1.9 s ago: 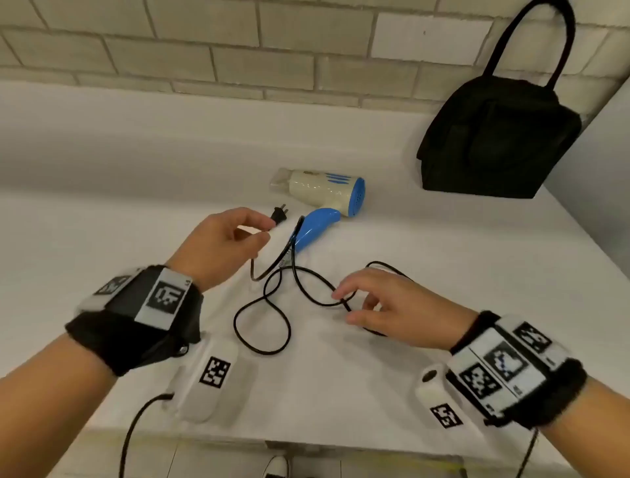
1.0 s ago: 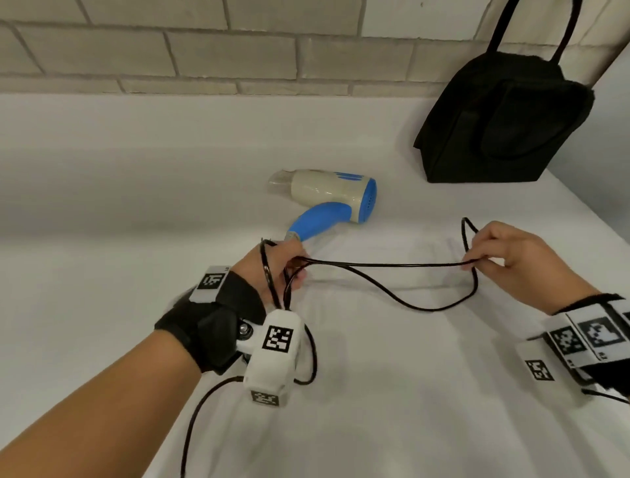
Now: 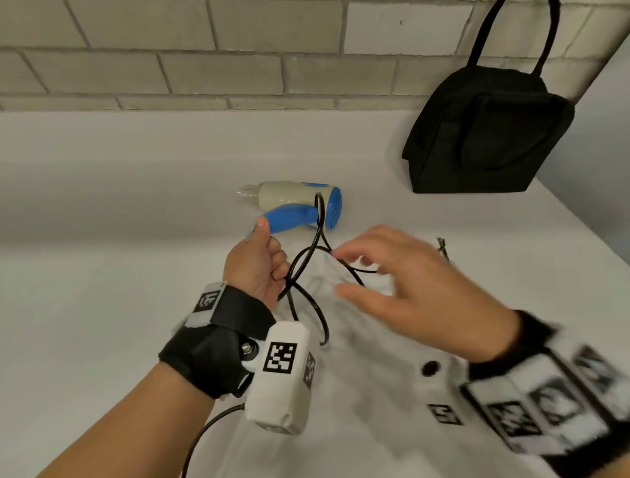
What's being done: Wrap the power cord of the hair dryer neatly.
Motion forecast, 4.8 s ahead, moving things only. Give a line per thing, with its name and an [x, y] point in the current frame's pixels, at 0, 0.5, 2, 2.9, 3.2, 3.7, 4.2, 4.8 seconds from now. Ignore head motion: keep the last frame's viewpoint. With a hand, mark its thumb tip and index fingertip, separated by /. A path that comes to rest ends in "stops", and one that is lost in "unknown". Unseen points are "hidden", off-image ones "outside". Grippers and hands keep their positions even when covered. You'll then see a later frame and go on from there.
cream and blue hair dryer: [294, 202] [285, 209] [291, 216] [290, 205] [298, 200] [292, 206] [292, 206] [282, 226]
black power cord with plug: [315, 261] [356, 286] [396, 266] [391, 273] [363, 287] [416, 237] [399, 299] [398, 252]
left hand: [263, 216]/[277, 221] [241, 225]/[252, 228] [337, 323]/[348, 280] [339, 234]/[363, 234] [318, 212]/[338, 207] [319, 240]/[338, 245] [361, 231]/[364, 248] [360, 304]/[379, 325]
right hand: [335, 280]/[322, 252] [450, 191]/[451, 201] [420, 214]/[392, 225] [430, 305]/[392, 293] [353, 361]/[327, 354] [516, 208]/[514, 220] [365, 286]/[337, 338] [379, 234]/[384, 238]

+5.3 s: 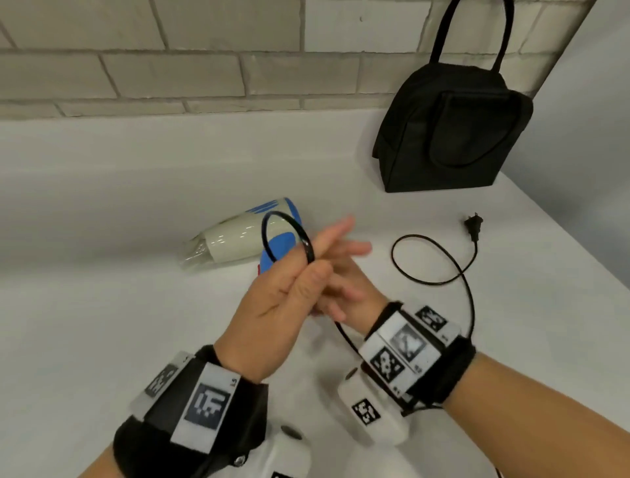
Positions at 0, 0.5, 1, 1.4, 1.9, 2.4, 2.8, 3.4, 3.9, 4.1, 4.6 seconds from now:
black power cord with plug: [345, 276] [312, 272] [318, 278] [326, 293] [376, 280] [370, 305] [333, 307] [365, 246] [314, 260] [299, 258] [277, 286]
left hand: [338, 261]/[367, 221] [311, 245]/[332, 201] [331, 265]/[327, 284] [325, 276]/[328, 294] [263, 264]/[289, 280] [275, 314]/[259, 300] [165, 196]/[182, 228] [259, 243]/[244, 288] [307, 290]/[273, 341] [303, 294]/[267, 342] [291, 280]/[257, 336]
right hand: [277, 268]/[282, 292] [280, 308]/[280, 346] [300, 294]/[284, 301] [338, 335]/[294, 290] [568, 246]/[560, 268] [543, 327]/[533, 308] [460, 366]/[467, 375] [528, 228]/[509, 217] [322, 231]/[312, 230] [276, 227]/[284, 232] [273, 257]/[265, 270]

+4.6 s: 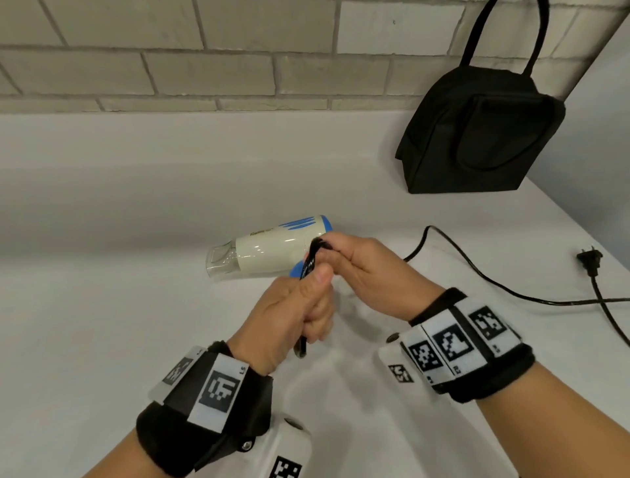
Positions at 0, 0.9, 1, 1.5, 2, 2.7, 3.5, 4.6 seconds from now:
black power cord with plug: [320, 276] [324, 291] [334, 296] [350, 301] [336, 294] [333, 311] [361, 320] [339, 289]
left hand: [343, 269]/[304, 322] [311, 223]/[333, 267] [328, 226]/[349, 270] [369, 263]/[356, 335] [311, 237]/[298, 299] [359, 251]/[367, 312] [395, 346]/[363, 367] [317, 233]/[321, 297]
right hand: [312, 249]/[302, 262] [362, 324]/[367, 338] [344, 335]/[360, 349] [387, 278]/[373, 269] [329, 263]/[302, 249] [343, 347]/[372, 360] [353, 330]/[357, 325] [358, 324]/[368, 333]

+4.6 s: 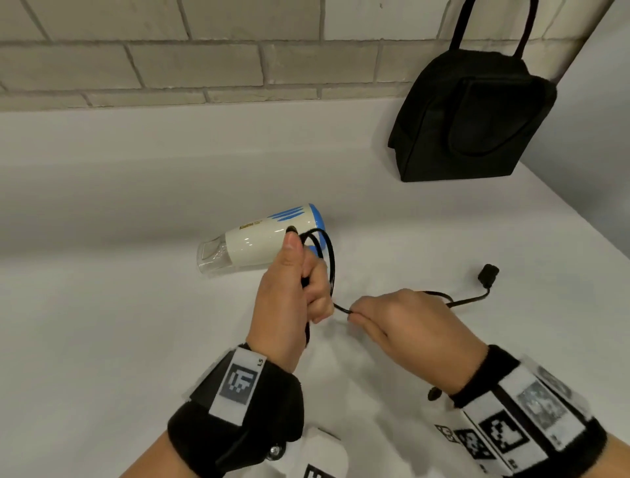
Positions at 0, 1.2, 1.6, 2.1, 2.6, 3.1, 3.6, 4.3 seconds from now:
black power cord with plug: [325, 276] [338, 296] [332, 290] [306, 291] [314, 292] [301, 275] [298, 273] [333, 311]
left hand: [299, 220]/[303, 282] [340, 262]/[300, 325] [311, 262]/[287, 319] [268, 254]/[248, 300] [288, 252]/[273, 311] [249, 236]/[271, 295] [318, 238]/[320, 286] [325, 277]/[287, 317]
right hand: [347, 310]/[358, 320] [416, 233]/[403, 220] [533, 174]/[540, 179] [496, 269]/[497, 226] [298, 300]/[287, 264] [293, 284]/[281, 273] [360, 341]/[352, 356] [352, 244]/[331, 226]

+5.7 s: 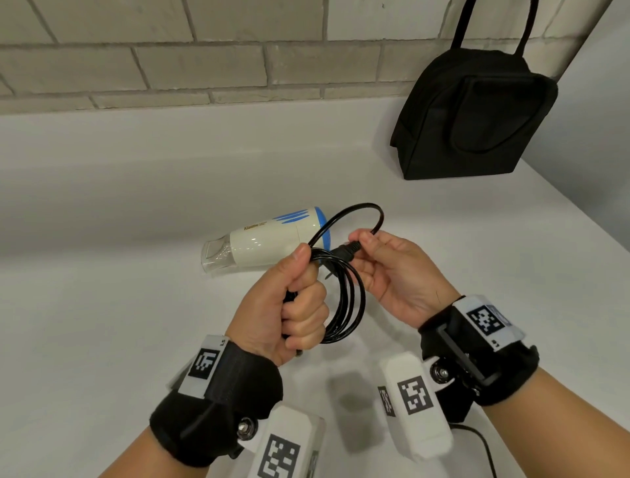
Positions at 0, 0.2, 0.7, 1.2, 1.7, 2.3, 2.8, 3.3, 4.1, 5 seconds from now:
black power cord with plug: [337, 286] [335, 292] [336, 294] [352, 306] [355, 310] [346, 298] [337, 300] [319, 287] [340, 307] [335, 298]
left hand: [310, 244]/[291, 290] [314, 253]/[289, 298] [307, 251]/[288, 300] [331, 264]/[303, 311] [339, 275]/[311, 318] [343, 272]/[347, 288] [325, 266]/[345, 277] [316, 255]/[331, 270] [317, 277]/[346, 302] [308, 253]/[327, 282]
right hand: [358, 232]/[348, 238] [345, 239]/[336, 246] [341, 250]/[333, 259] [334, 266]/[319, 271] [336, 268]/[327, 270] [342, 265]/[346, 273] [363, 272]/[345, 244] [333, 306]/[314, 298] [379, 164]/[376, 164] [345, 278]/[318, 277]

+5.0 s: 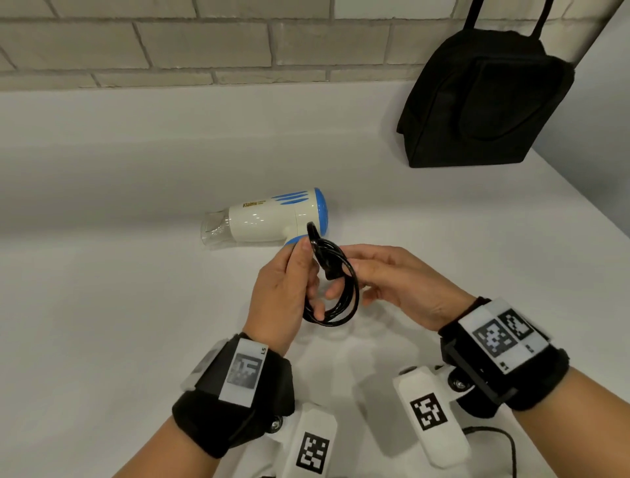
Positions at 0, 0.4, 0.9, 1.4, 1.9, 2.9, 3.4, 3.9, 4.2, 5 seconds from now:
black power cord with plug: [332, 281] [335, 279] [326, 277] [322, 271] [309, 263] [332, 278] [331, 277] [330, 269] [327, 258] [333, 281]
left hand: [307, 235]/[325, 265] [318, 242]/[328, 254] [310, 242]/[328, 250] [306, 234]/[327, 252] [269, 223]/[284, 256] [309, 233]/[317, 275] [311, 232]/[332, 263] [310, 225]/[333, 256] [314, 220]/[331, 246] [315, 260]/[310, 283]
right hand: [342, 260]/[315, 260] [324, 266]/[319, 261] [327, 256]/[316, 260] [334, 273]/[320, 249] [379, 276]/[375, 259] [358, 276]/[331, 283] [329, 267]/[327, 241] [317, 286]/[317, 237] [322, 264]/[309, 238] [412, 269]/[394, 266]

